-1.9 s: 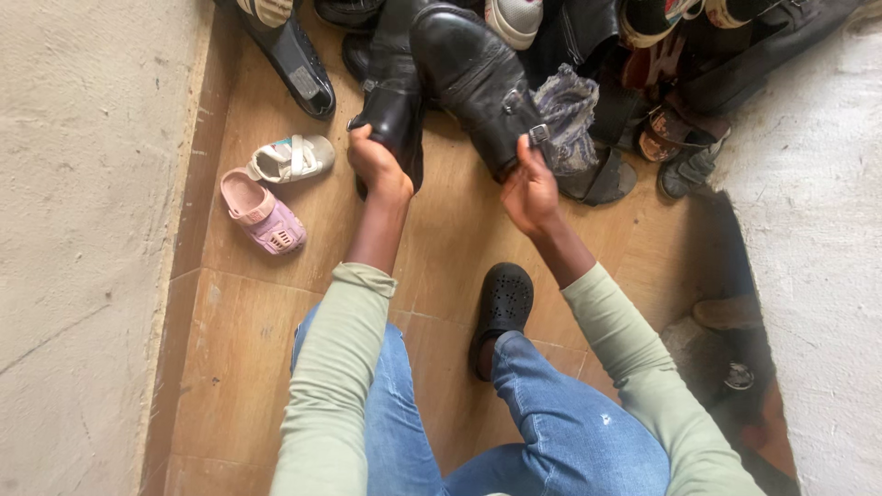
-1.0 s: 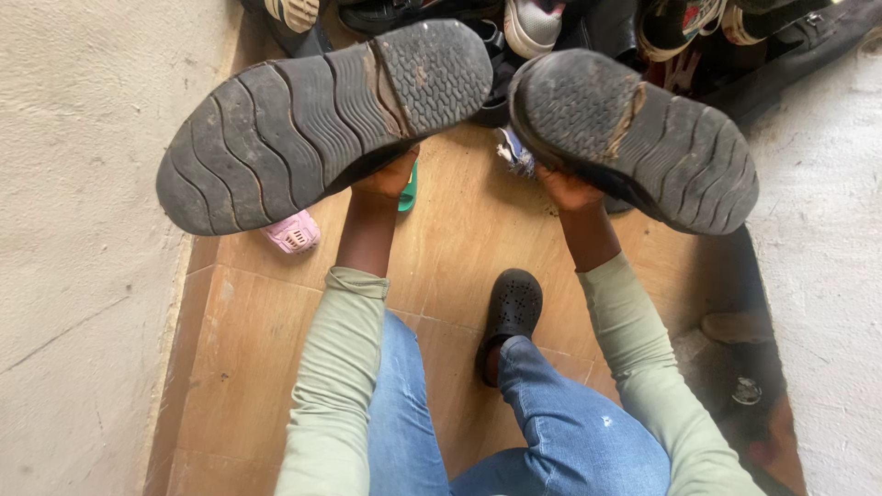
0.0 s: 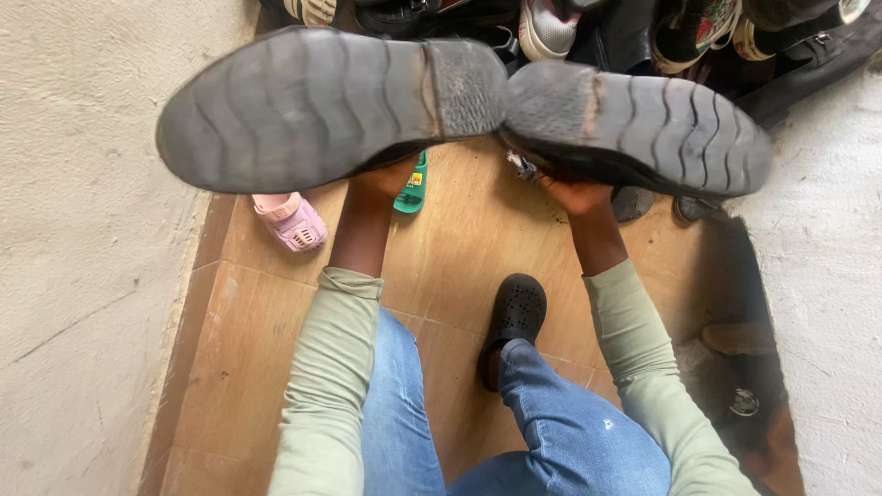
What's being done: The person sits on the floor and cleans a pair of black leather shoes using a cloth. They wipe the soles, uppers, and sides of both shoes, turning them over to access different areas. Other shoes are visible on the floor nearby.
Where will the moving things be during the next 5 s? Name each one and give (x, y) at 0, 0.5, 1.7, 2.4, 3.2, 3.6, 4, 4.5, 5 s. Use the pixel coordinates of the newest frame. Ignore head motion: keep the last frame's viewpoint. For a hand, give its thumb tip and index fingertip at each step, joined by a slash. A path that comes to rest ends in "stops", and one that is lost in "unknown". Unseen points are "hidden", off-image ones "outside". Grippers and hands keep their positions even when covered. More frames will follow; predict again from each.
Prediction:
black leather buckle shoe: (331, 110) (346, 76) (434, 74) (423, 80) (417, 80) (422, 87) (444, 90) (408, 82) (437, 77)
black leather buckle shoe: (634, 131) (595, 116) (509, 71) (503, 83) (545, 88) (543, 92) (539, 89) (554, 69) (564, 86)
left hand: (352, 92)/(388, 76) (327, 79)/(362, 62) (458, 178)/(447, 152) (410, 97)/(408, 115) (390, 93)/(398, 122) (382, 92)/(393, 126) (397, 105)/(413, 125) (349, 100)/(375, 102) (388, 110)/(425, 100)
right hand: (615, 134)/(581, 116) (646, 94)/(621, 96) (531, 117)/(531, 106) (497, 173)/(498, 161) (573, 100)/(558, 115) (573, 94)/(569, 101) (549, 103)/(553, 99) (611, 90)/(577, 80) (563, 114)/(523, 107)

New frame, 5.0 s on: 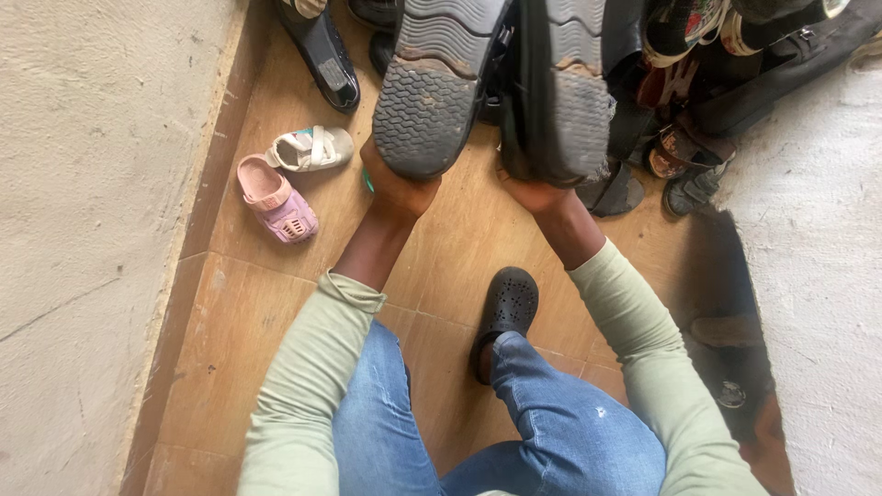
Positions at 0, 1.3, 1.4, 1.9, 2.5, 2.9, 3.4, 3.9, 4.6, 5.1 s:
black leather buckle shoe: (434, 72) (360, 79) (361, 82) (509, 98) (551, 97) (450, 100) (551, 103) (461, 104) (413, 113) (588, 129)
black leather buckle shoe: (558, 83) (654, 94) (668, 94) (647, 103) (674, 105) (686, 102) (592, 177) (626, 95) (612, 103) (590, 45)
left hand: (385, 104)/(422, 94) (353, 87)/(391, 70) (354, 90)/(394, 73) (410, 113)/(457, 100) (437, 109)/(483, 104) (415, 104)/(460, 92) (429, 104)/(491, 107) (409, 99)/(452, 95) (390, 104)/(426, 107) (447, 127)/(472, 149)
right hand: (557, 110)/(518, 102) (589, 100)/(565, 101) (586, 99)/(563, 102) (554, 92)/(536, 99) (554, 108)/(549, 129) (596, 95)/(601, 144) (550, 117)/(552, 149) (578, 106)/(572, 139) (571, 111)/(555, 139) (563, 97)/(538, 123)

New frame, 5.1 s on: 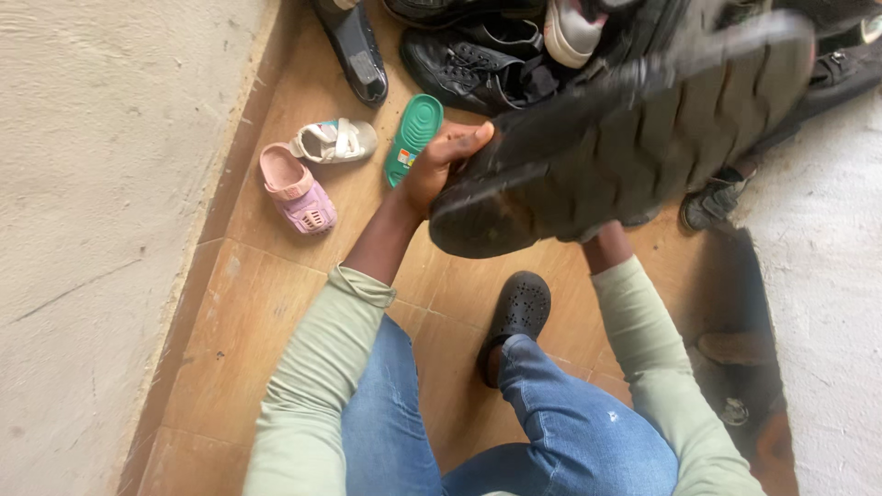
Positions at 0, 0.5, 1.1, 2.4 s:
black leather buckle shoe: (620, 141) (484, 80) (467, 89) (421, 121)
black leather buckle shoe: (627, 55) (629, 88) (548, 105) (481, 108)
left hand: (477, 124)/(499, 149) (406, 77)/(429, 101) (452, 100)/(451, 114) (459, 218)/(454, 206)
right hand: (593, 105)/(565, 129) (686, 93)/(660, 127) (566, 127)/(575, 136) (479, 217)/(483, 195)

